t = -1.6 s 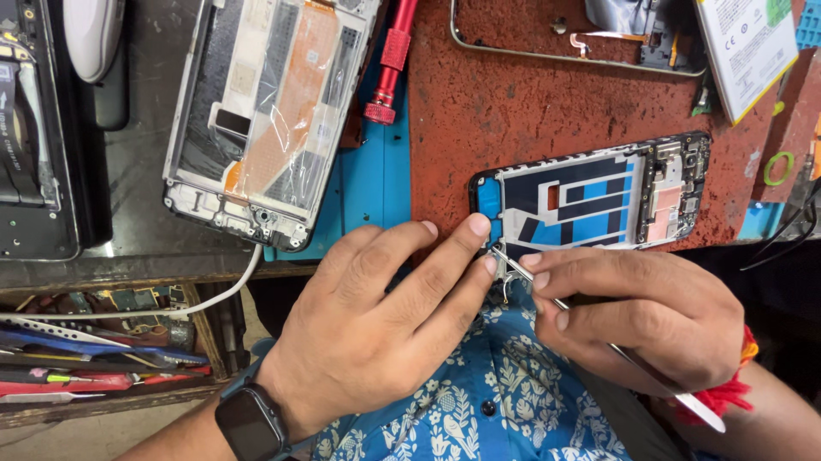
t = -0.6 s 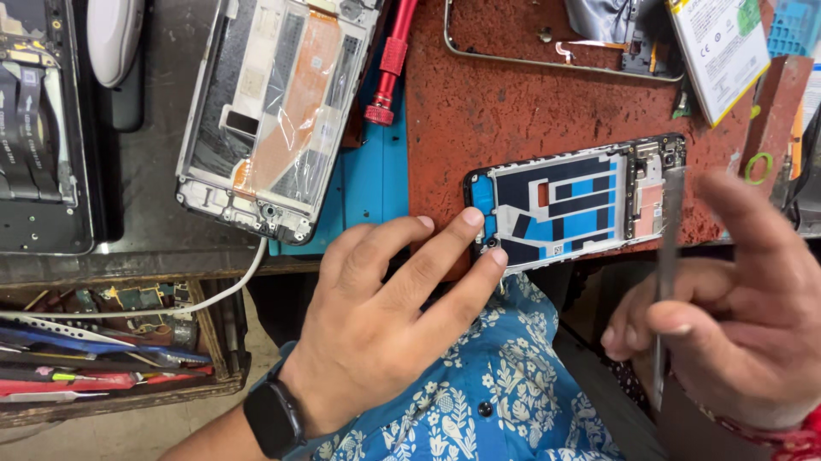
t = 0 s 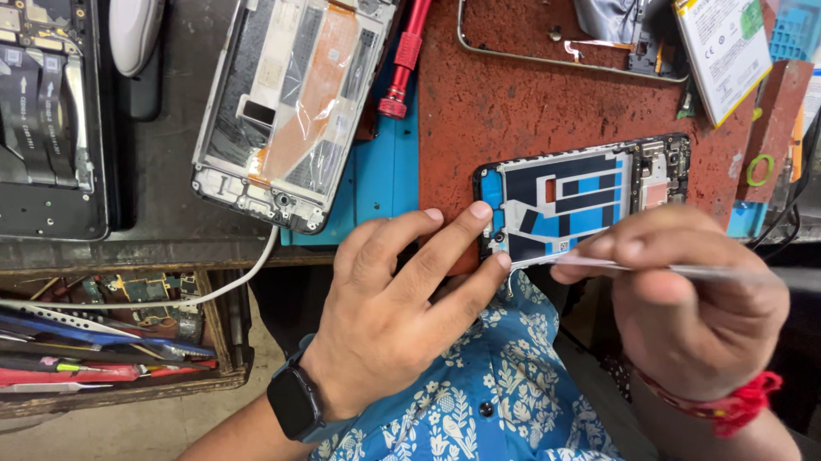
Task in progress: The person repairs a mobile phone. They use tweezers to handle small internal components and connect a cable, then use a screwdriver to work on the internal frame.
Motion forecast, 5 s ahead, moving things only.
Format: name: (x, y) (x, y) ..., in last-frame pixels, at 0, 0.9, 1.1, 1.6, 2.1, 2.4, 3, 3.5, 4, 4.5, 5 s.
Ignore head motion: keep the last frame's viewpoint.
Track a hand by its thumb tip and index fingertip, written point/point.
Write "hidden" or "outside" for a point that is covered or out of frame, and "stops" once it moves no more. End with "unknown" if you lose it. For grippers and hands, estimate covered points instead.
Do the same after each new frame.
metal tweezers: (667, 270) (663, 194) (658, 183) (642, 161) (642, 162) (632, 160) (705, 183) (744, 273) (632, 321) (631, 329) (630, 320)
left hand: (477, 287)/(497, 262) (475, 282)/(498, 261) (474, 281)/(497, 261) (474, 281)/(495, 260) (473, 283)/(495, 261) (474, 285)/(497, 265) (472, 289)/(498, 258) (485, 281)/(499, 243) (449, 282)/(490, 239) stops
right hand: (653, 287)/(627, 257) (579, 219)/(596, 193) (584, 212)/(595, 184) (582, 200)/(588, 175) (566, 207)/(576, 181) (562, 204)/(578, 177) (637, 254)/(713, 136) (754, 302)/(698, 265) (546, 287)/(583, 285) (540, 288)/(574, 282) (542, 283)/(571, 277)

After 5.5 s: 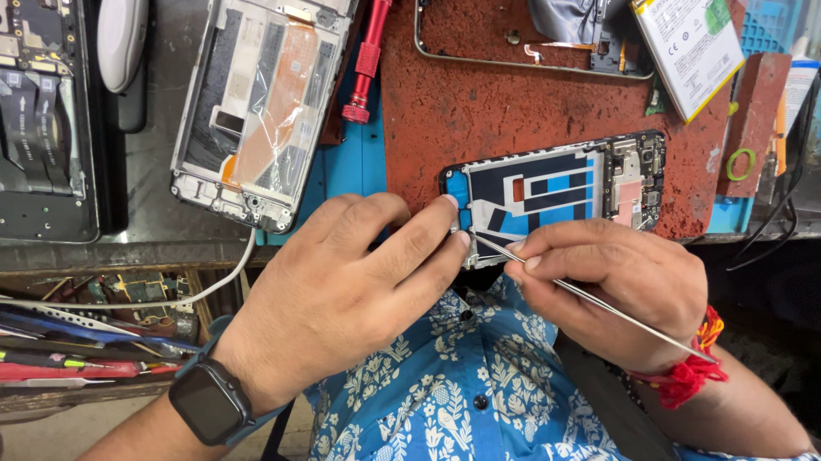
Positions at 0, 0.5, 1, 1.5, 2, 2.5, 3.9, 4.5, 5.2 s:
metal tweezers: (594, 298) (598, 295) (608, 301) (747, 323) outside hidden hidden hidden hidden
phone frame with blue and black inner panel: (553, 199) (557, 198) (554, 198) (571, 196) (588, 202) (592, 192) (577, 189) (576, 189) (574, 195)
small green rubber ring: (740, 164) (740, 164) (740, 164) (740, 164) (740, 164) (740, 164) (767, 167) (734, 201) (699, 213)
reddish-brown sharpening stone: (753, 125) (753, 125) (753, 125) (753, 125) (753, 125) (753, 125) (753, 125) (753, 132) (772, 77)
left hand: (421, 281)/(459, 236) (418, 279)/(456, 240) (418, 290)/(455, 252) (472, 282)/(494, 206) (489, 283)/(499, 178) (495, 270)/(517, 197) (476, 280)/(500, 269) stops
right hand: (508, 269)/(539, 266) (517, 267)/(551, 264) (533, 266)/(568, 264) (734, 288)/(683, 298) outside outside (810, 192)/(809, 168) (713, 245)/(749, 209) (762, 191)/(785, 175)

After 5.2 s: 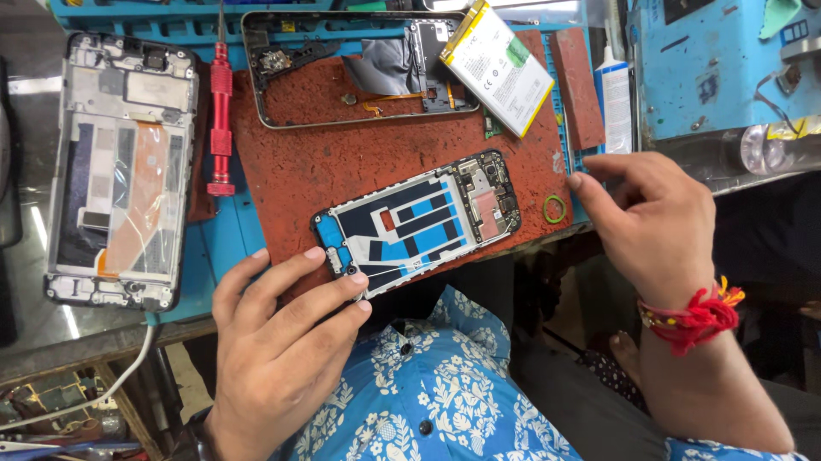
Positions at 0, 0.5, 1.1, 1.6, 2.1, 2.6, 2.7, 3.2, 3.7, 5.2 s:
flat metal blade tool: hidden hidden hidden (613, 159) (608, 156) (463, 339) (443, 339) (408, 333) stops
left hand: (353, 320)/(362, 305) (353, 322)/(359, 309) (358, 322)/(361, 310) (361, 324)/(363, 307) (350, 328)/(350, 317) (335, 341)/(343, 327) (334, 341)/(340, 329) (328, 338)/(329, 330) (319, 318)/(323, 281) (315, 316)/(320, 278)
right hand: (579, 179)/(592, 162) (578, 160)/(595, 158) (582, 146)/(596, 144) (582, 151)/(590, 156) (604, 189)/(610, 191) (409, 310)/(429, 299) (388, 323)/(403, 313) (364, 326)/(367, 313) stops

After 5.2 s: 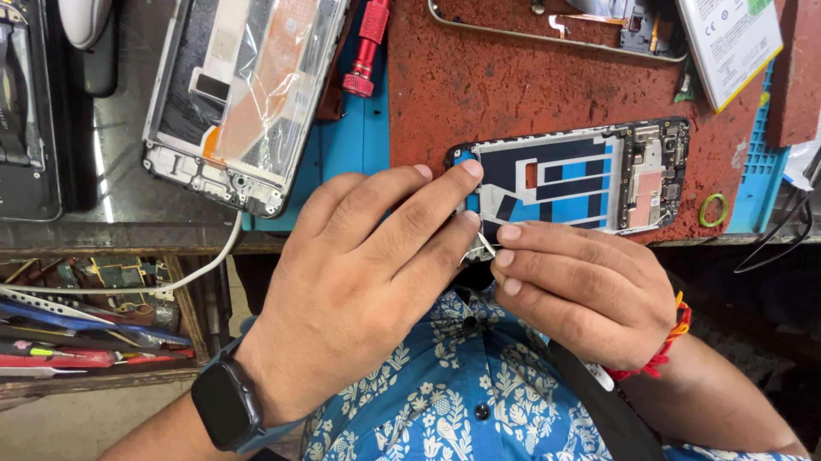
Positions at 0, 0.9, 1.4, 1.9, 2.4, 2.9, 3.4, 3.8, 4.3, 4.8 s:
phone frame with blue and black inner panel: (568, 186) (566, 187) (567, 186) (565, 182) (579, 173) stops
flat metal blade tool: (544, 311) (537, 314) (542, 313) (545, 312) (644, 294) outside (811, 313) outside outside hidden
left hand: (444, 262)/(463, 217) (442, 260)/(462, 217) (441, 259)/(461, 216) (467, 287)/(467, 218) (472, 292)/(470, 224) (468, 285)/(474, 244) (459, 282)/(465, 245) (453, 273)/(455, 241) (442, 276)/(440, 240) (427, 279)/(429, 244)
right hand: (490, 287)/(510, 280) (489, 289)/(501, 279) (485, 281)/(509, 277) (489, 278)/(516, 276) (599, 251)/(648, 268) (817, 204)/outside (797, 257)/outside outside outside outside

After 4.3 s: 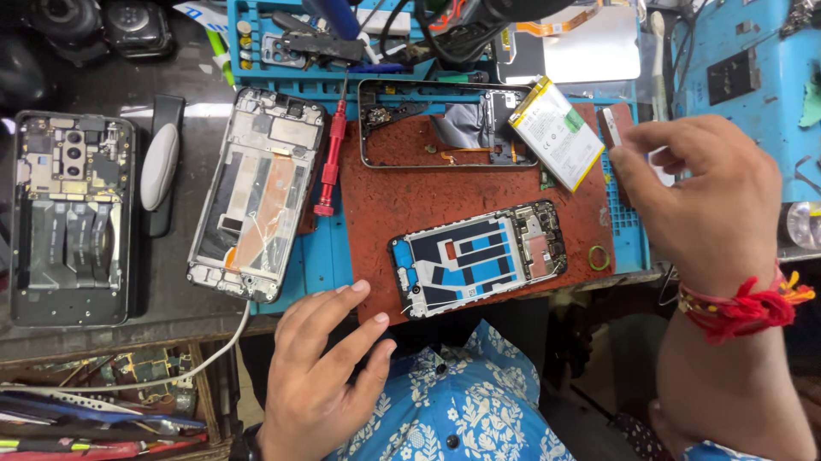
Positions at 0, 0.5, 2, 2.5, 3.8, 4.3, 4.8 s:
flat metal blade tool: (616, 138) hidden (578, 159) stops
tiny round phone component: hidden hidden (413, 296) (418, 289) (455, 290) (435, 320) (426, 328)
left hand: (390, 346)/(380, 318) (378, 349)/(370, 321) (401, 379)/(417, 350) (399, 373)/(417, 345) (401, 369)/(411, 343) (404, 350)/(396, 322) (403, 351)/(394, 326)
right hand: (618, 154)/(630, 138) (429, 152)/(425, 135) (432, 305)/(422, 291) (437, 292)/(428, 276) (469, 293)/(465, 283) (443, 321)/(444, 314) (437, 332)/(431, 321)

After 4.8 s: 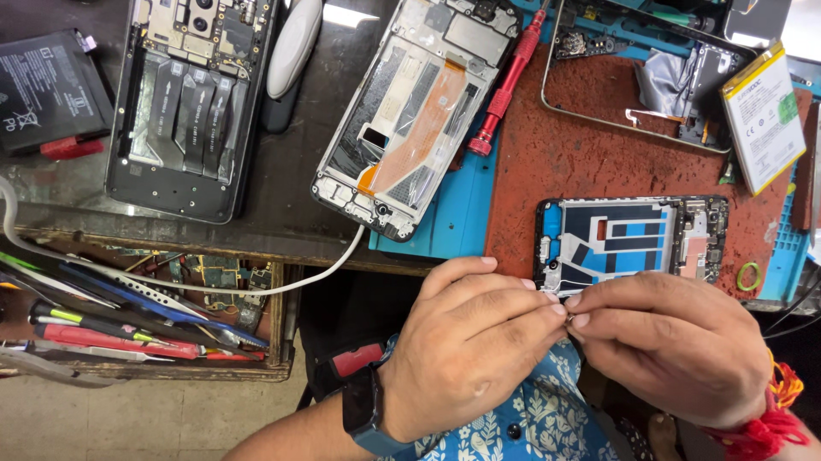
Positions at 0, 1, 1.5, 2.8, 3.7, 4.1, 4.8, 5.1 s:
tiny round phone component: (570, 319) hidden hidden hidden (589, 323) (570, 272) hidden hidden
left hand: (552, 340)/(559, 313) (544, 347)/(569, 319) (540, 356)/(567, 328) (562, 353)/(569, 328) (574, 348)/(571, 314) (540, 333)/(567, 299) (542, 345)/(563, 319) (542, 344)/(561, 319)
right hand: (576, 325)/(585, 314) (611, 273)/(621, 271) (650, 268)/(658, 253) (588, 351)/(596, 335) (587, 330)/(602, 312) (576, 284)/(592, 270) (583, 301)/(576, 274) (584, 301)/(574, 272)

